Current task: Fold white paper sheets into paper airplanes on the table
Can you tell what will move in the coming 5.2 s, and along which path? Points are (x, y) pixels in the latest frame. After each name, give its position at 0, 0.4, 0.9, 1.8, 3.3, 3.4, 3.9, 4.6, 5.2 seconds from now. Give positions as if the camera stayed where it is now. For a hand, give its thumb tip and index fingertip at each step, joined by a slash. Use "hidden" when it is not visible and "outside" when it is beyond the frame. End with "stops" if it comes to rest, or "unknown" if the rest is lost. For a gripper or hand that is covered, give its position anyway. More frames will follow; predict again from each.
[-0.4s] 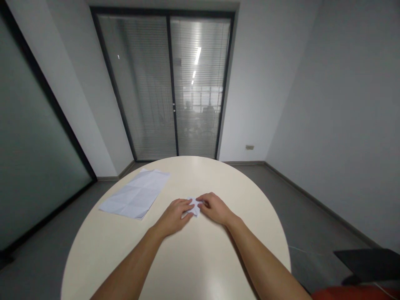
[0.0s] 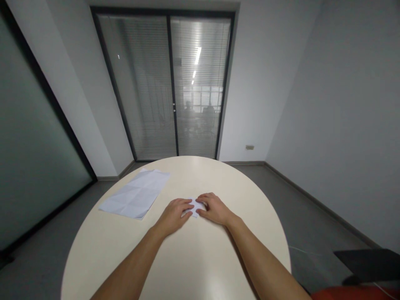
folded white paper boat: (195, 208) (195, 208) (193, 208) (192, 208) (193, 207) (194, 207) (192, 202) (191, 203) (191, 198)
left hand: (191, 212)/(195, 207) (191, 212)/(194, 210) (189, 209)/(191, 204) (187, 208)/(188, 203) (187, 206)/(188, 201) (188, 204)/(189, 200) (188, 199)/(189, 201) (184, 197)/(184, 198) (177, 193)/(177, 193)
right hand: (197, 211)/(195, 202) (197, 213)/(194, 206) (196, 215)/(193, 203) (195, 218)/(191, 200) (198, 206)/(193, 193) (197, 202)/(193, 192) (195, 198)/(193, 198) (200, 194)/(198, 195) (207, 191)/(203, 190)

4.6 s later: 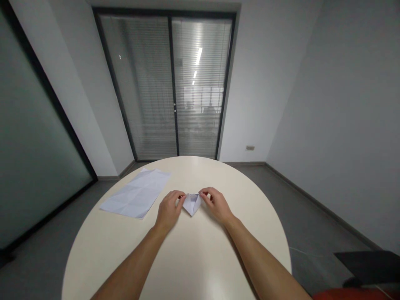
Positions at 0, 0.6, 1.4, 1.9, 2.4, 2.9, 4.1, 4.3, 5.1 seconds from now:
folded white paper boat: (192, 203) (191, 198) (192, 197) (194, 198) (194, 199) (194, 203) (191, 206) (189, 204) (206, 185)
left hand: (184, 197)/(185, 198) (178, 193)/(178, 193) (176, 192)/(176, 191) (180, 194)/(182, 192) (185, 201)/(187, 189) (190, 204)/(195, 203) (188, 208)/(192, 204) (186, 206)/(188, 202) (182, 205)/(181, 197)
right hand: (201, 194)/(199, 195) (208, 192)/(203, 190) (201, 205)/(200, 186) (196, 208)/(196, 188) (198, 204)/(195, 192) (198, 204)/(197, 203) (195, 217)/(189, 202) (195, 215)/(187, 207) (211, 194)/(208, 197)

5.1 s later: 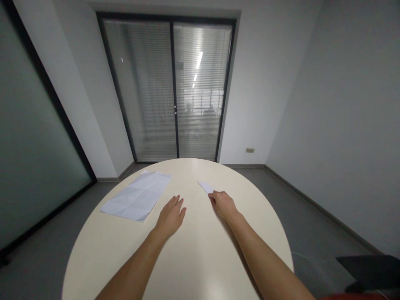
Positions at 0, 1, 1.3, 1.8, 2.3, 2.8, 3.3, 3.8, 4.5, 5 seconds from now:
folded white paper boat: (207, 188) (231, 178) (232, 176) (235, 182) stops
left hand: (184, 208)/(183, 200) (169, 200)/(169, 194) (157, 199)/(153, 192) (159, 198)/(154, 195) (158, 198)/(154, 197) (152, 197)/(151, 200) (154, 198)/(154, 200) (154, 202)/(154, 204) (155, 200)/(154, 202) (150, 197)/(150, 202)
right hand: (212, 197)/(210, 201) (234, 185)/(236, 179) (225, 188)/(226, 178) (219, 192)/(218, 189) (213, 196)/(211, 194) stops

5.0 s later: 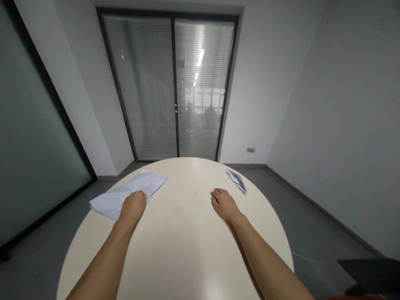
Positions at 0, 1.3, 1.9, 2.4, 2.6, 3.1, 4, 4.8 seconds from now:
creased white paper sheet: (129, 192) (196, 217) (199, 224) (193, 218) (191, 215) (187, 210) (187, 204) (181, 196)
left hand: (143, 195)/(143, 200) (197, 217)/(201, 212) (197, 224)/(193, 205) (187, 213)/(185, 200) (184, 211)/(182, 199) (180, 207)/(176, 197) (188, 212)/(187, 200) (189, 214)/(186, 200)
right hand: (213, 197)/(211, 195) (199, 202)/(201, 191) (197, 202)/(200, 192) (190, 206)/(190, 192) (193, 205)/(195, 194) (191, 212)/(190, 196) (194, 213)/(192, 198) (193, 219)/(191, 203)

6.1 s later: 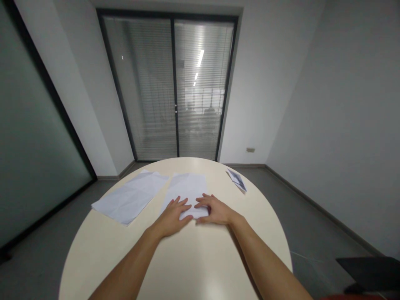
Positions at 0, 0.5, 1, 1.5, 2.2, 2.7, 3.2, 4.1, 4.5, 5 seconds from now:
creased white paper sheet: (187, 194) (187, 193) (188, 193) (191, 193) (193, 195) (194, 194) (197, 194) (195, 197) (193, 202) (193, 207)
left hand: (192, 217)/(193, 206) (191, 214)/(192, 209) (187, 209)/(190, 207) (180, 199)/(180, 197) (176, 193)/(175, 195) (175, 193)/(174, 194) (179, 199)/(178, 201) (174, 200)/(172, 193) (184, 210)/(180, 195) (191, 217)/(189, 200)
right hand: (197, 225)/(195, 208) (199, 212)/(198, 209) (207, 196)/(207, 204) (211, 191)/(210, 198) (213, 190)/(212, 191) (215, 187)/(214, 188) (218, 186)/(217, 186) (215, 192)/(214, 187) (212, 195)/(209, 193) (196, 205)/(191, 196)

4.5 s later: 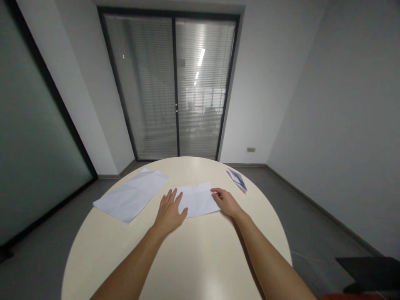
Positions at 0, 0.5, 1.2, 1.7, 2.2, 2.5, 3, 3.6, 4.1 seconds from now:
left hand: (184, 208)/(181, 194) (192, 215)/(190, 198) (193, 215)/(190, 199) (183, 205)/(184, 195) (193, 210)/(193, 198) (185, 206)/(185, 196) (191, 209)/(188, 198) (185, 206)/(183, 196) (184, 206)/(185, 198)
right hand: (214, 194)/(210, 191) (198, 203)/(192, 195) (198, 208)/(194, 195) (201, 208)/(202, 194) unknown

